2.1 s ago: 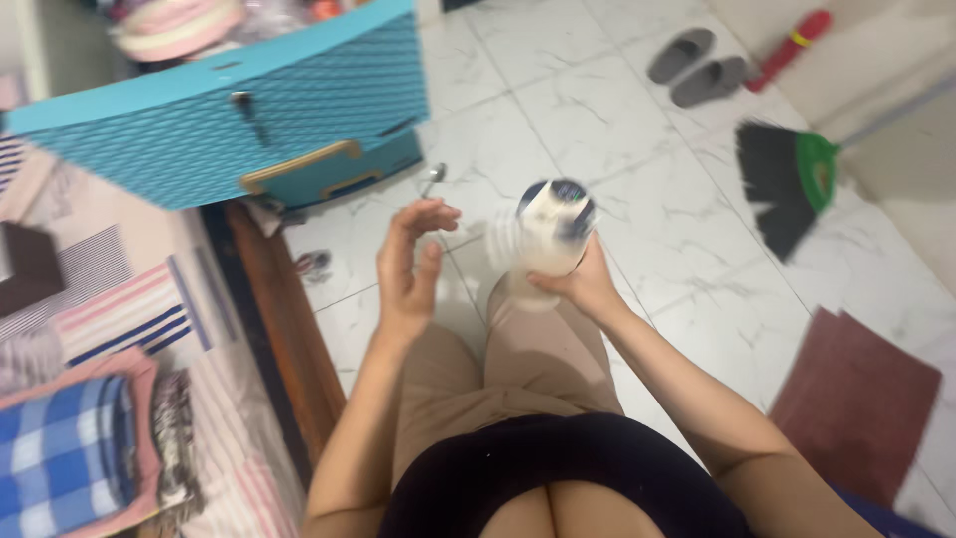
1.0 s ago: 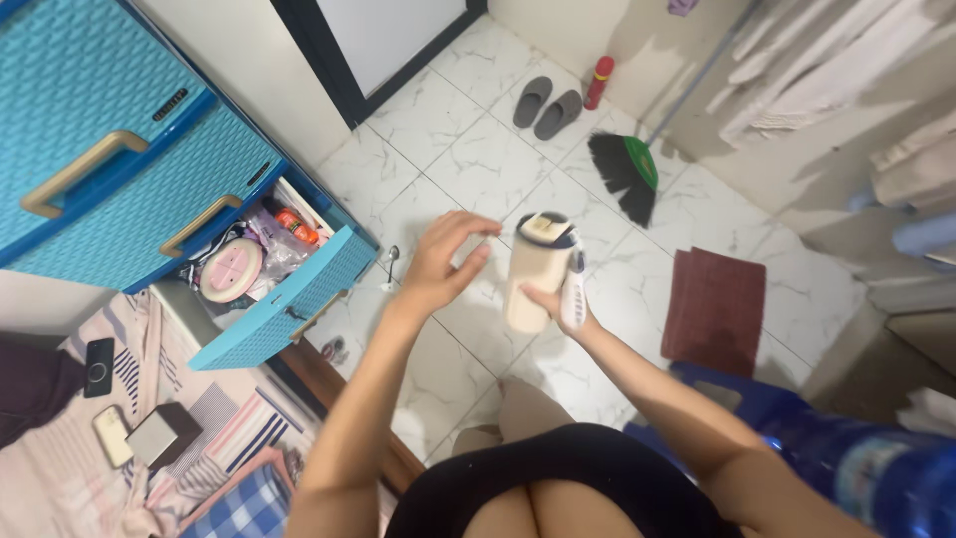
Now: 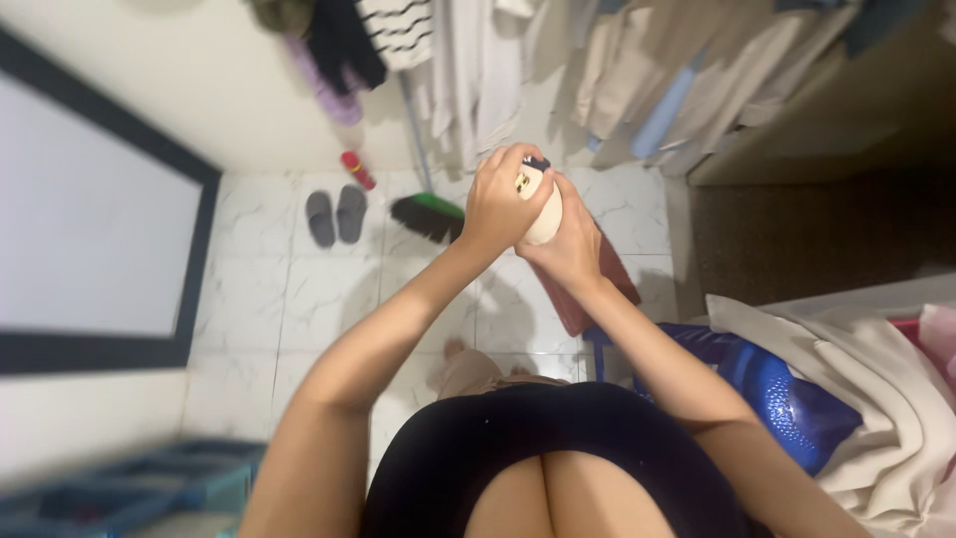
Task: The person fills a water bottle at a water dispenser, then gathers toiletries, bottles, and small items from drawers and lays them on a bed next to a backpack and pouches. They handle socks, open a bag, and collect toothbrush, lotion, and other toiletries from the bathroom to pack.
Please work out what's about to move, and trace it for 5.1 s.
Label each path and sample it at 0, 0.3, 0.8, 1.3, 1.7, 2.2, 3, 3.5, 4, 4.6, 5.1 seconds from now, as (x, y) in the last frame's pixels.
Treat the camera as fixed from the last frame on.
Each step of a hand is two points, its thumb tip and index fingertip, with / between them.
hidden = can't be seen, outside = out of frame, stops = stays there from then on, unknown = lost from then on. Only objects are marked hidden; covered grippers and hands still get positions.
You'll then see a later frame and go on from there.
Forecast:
cream tumbler body: (544, 217) (600, 167) (776, 121) outside outside outside (882, 217) outside outside (693, 379) (618, 436)
navy and cream tumbler lid: (530, 178) (590, 112) (792, 80) outside outside outside (856, 102) (875, 92) (936, 68) (729, 294) (612, 370)
left hand: (555, 182)/(544, 156) (572, 141)/(611, 117) (836, 87)/(840, 79) outside outside outside (879, 71)/(858, 115) (891, 62)/(871, 107) outside (764, 284)/(763, 301) (614, 379)/(640, 381)
right hand: (514, 235)/(555, 171) (586, 184)/(586, 123) (739, 123)/(822, 100) (916, 106)/outside (938, 67)/outside (936, 84)/outside (877, 195)/(926, 222) outside outside (677, 353)/(720, 402) (609, 415)/(631, 450)

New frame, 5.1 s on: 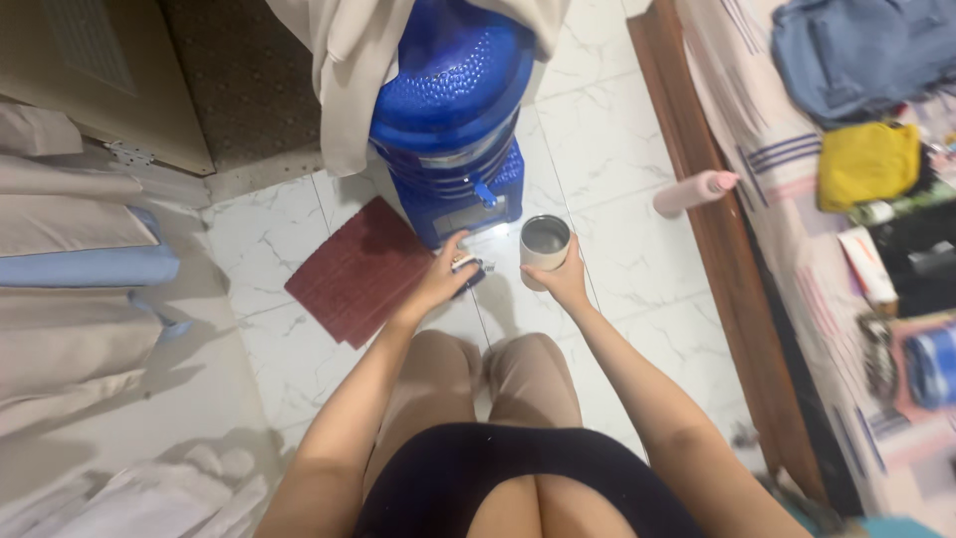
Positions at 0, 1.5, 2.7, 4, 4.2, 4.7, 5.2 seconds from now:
cream tumbler body: (544, 250) (491, 215) (491, 214) (490, 212) (489, 212) (492, 216) (523, 274)
navy and cream tumbler lid: (466, 271) (455, 230) (462, 239) (462, 238) (461, 237) (457, 237) (515, 259)
left hand: (476, 268)/(467, 232) (455, 217)/(490, 190) (467, 231)/(493, 192) (463, 230)/(492, 192) (463, 229)/(490, 191) (451, 225)/(450, 200) (523, 270)/(521, 243)
right hand: (523, 267)/(554, 229) (475, 231)/(500, 199) (474, 229)/(500, 198) (471, 228)/(499, 197) (472, 228)/(498, 196) (476, 231)/(500, 202) (498, 285)/(526, 252)

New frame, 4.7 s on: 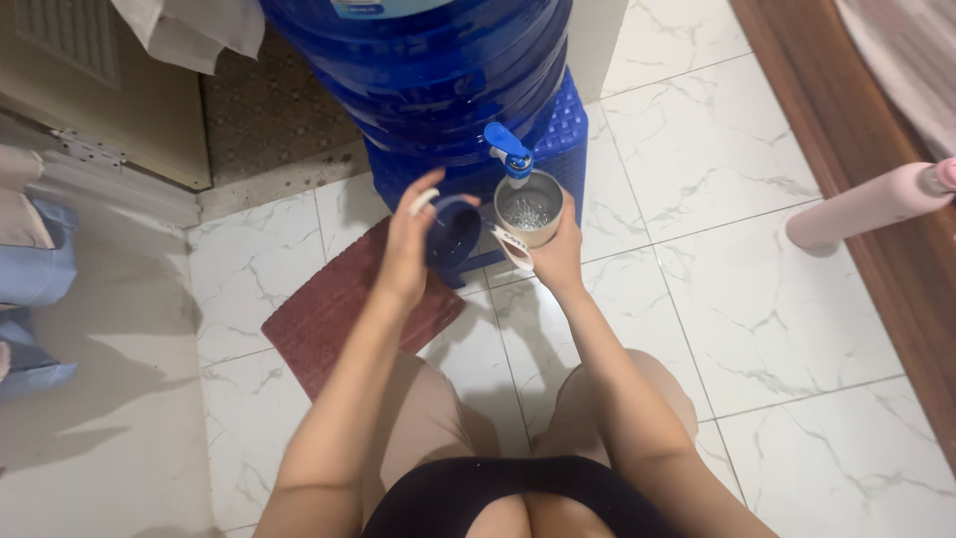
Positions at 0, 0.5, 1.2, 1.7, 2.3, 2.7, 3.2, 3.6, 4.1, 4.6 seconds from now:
cream tumbler body: (529, 209) (587, 320) (560, 360) (539, 397) (523, 384) (531, 405) (593, 357) (685, 395) outside outside
navy and cream tumbler lid: (451, 232) (570, 271) (583, 342) (543, 374) (525, 330) (533, 373) (608, 331) (748, 380) outside outside
left hand: (434, 200)/(443, 162) (590, 293)/(586, 223) (546, 357)/(631, 351) (521, 399)/(645, 338) (531, 383)/(606, 258) (529, 402)/(606, 347) (647, 343)/(652, 265) (733, 393)/(804, 344) outside outside
right hand: (497, 236)/(544, 186) (528, 332)/(595, 261) (527, 352)/(596, 256) (516, 376)/(581, 262) (495, 384)/(547, 274) (513, 403)/(544, 274) (555, 308)/(664, 272) (636, 371)/(707, 309) outside outside

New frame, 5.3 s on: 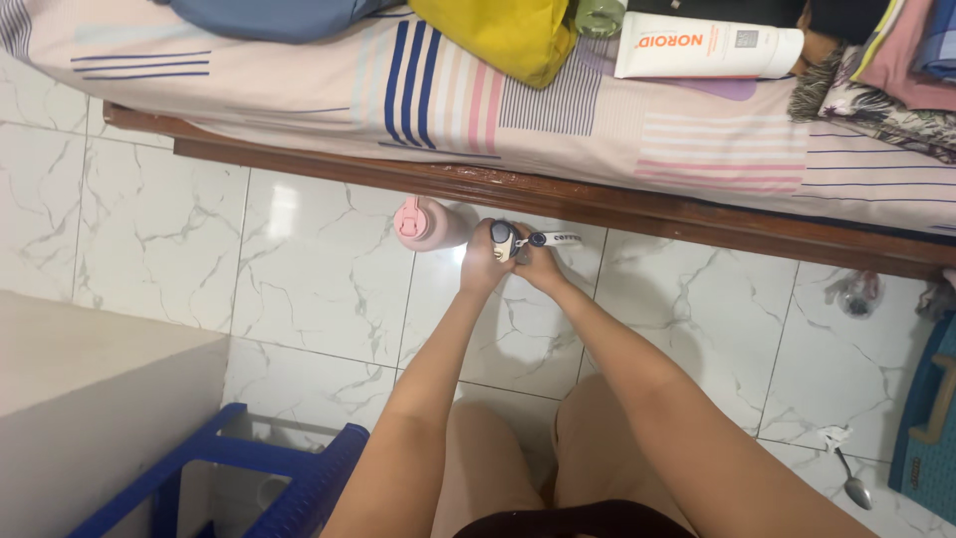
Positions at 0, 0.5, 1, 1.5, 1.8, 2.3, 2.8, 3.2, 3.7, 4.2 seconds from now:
left hand: (515, 257)/(493, 219) (725, 260)/(752, 234) outside outside outside outside outside outside outside unknown
right hand: (506, 265)/(514, 221) (649, 272)/(645, 248) outside outside outside outside outside outside outside outside

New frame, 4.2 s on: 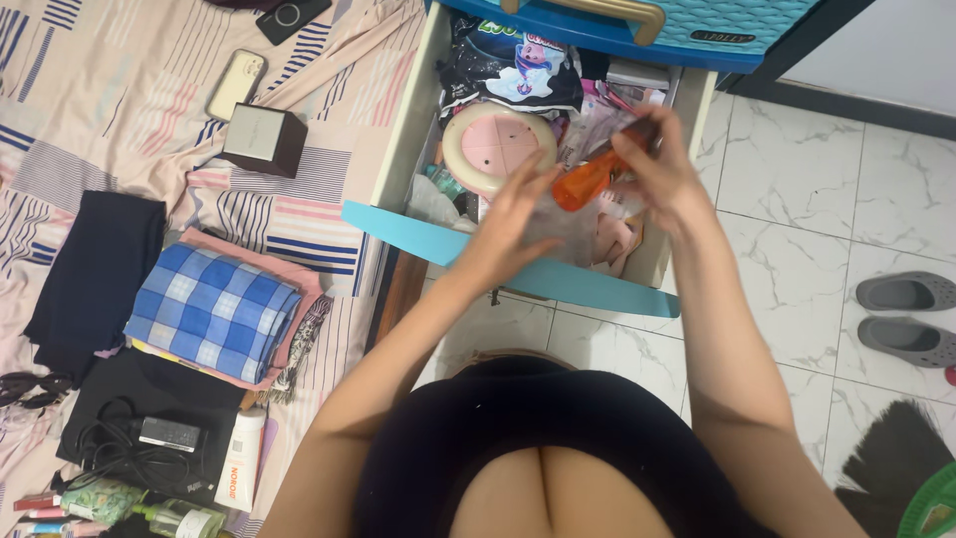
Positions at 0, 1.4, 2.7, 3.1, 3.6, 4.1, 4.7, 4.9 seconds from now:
turquoise plastic drawer: (523, 209) (523, 209) hidden hidden (515, 263) (515, 230) (527, 209) (527, 209)
orange bottle with brown cap: (603, 164) (431, 345) outside outside outside hidden hidden hidden
black plastic pad package: (511, 67) (511, 67) (511, 67) (511, 67) (511, 67) (511, 67) (500, 68) (531, 62)
left hand: (554, 236)/(553, 176) (415, 327)/(365, 279) (116, 526)/outside (126, 530)/(116, 532) (344, 363)/(283, 331) (436, 232)/(427, 223) (444, 90)/(443, 77) (470, 91)/(464, 72)
right hand: (616, 142)/(638, 112) (520, 283)/(485, 293) (167, 527)/(146, 523) outside (447, 310)/(440, 289) (607, 282)/(617, 277) (523, 78)/(497, 59) (603, 78)/(594, 58)

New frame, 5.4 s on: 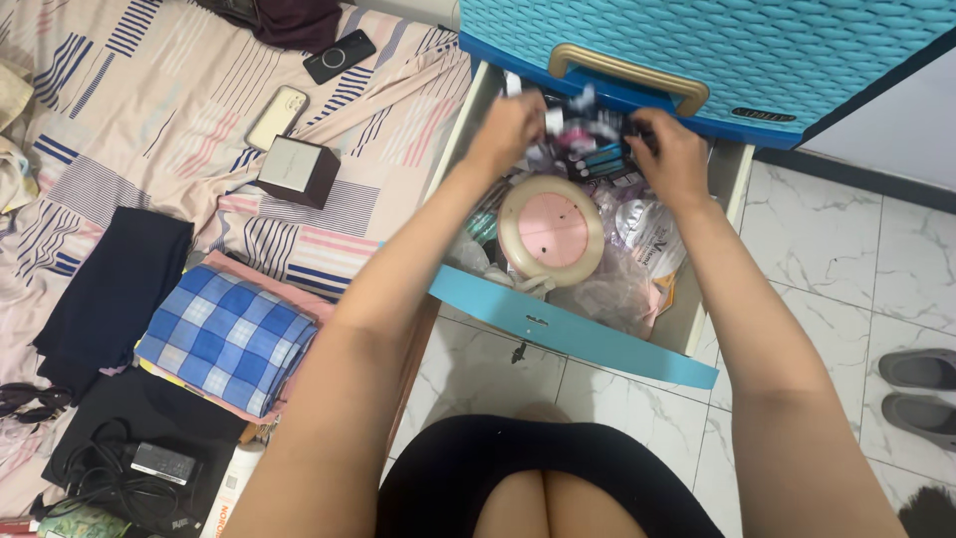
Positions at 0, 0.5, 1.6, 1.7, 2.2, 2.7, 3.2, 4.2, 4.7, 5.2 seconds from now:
black plastic pad package: (575, 127) (585, 144) (594, 133) (591, 131) (584, 126) (581, 123) (577, 131) (586, 128) (584, 153) (580, 198)
stack of light blue sanitary pads: hidden hidden hidden hidden (606, 173) (611, 183) (489, 168) (518, 171) (580, 147) (525, 258)
left hand: (542, 120)/(546, 116) (587, 247)/(587, 229) (595, 181)/(597, 163) (589, 176)/(598, 160) (581, 176)/(591, 158) (586, 208)/(581, 158) (460, 170)/(505, 169) (484, 152)/(536, 152) (572, 144)/(554, 116) (493, 288)/(459, 228)
right hand: (630, 140)/(637, 119) (600, 234)/(596, 213) (607, 198)/(630, 174) (613, 199)/(631, 179) (607, 202)/(626, 176) (628, 201)/(634, 172) (577, 188)/(584, 180) (570, 172)/(563, 170) (647, 168)/(645, 118) (527, 304)/(543, 233)

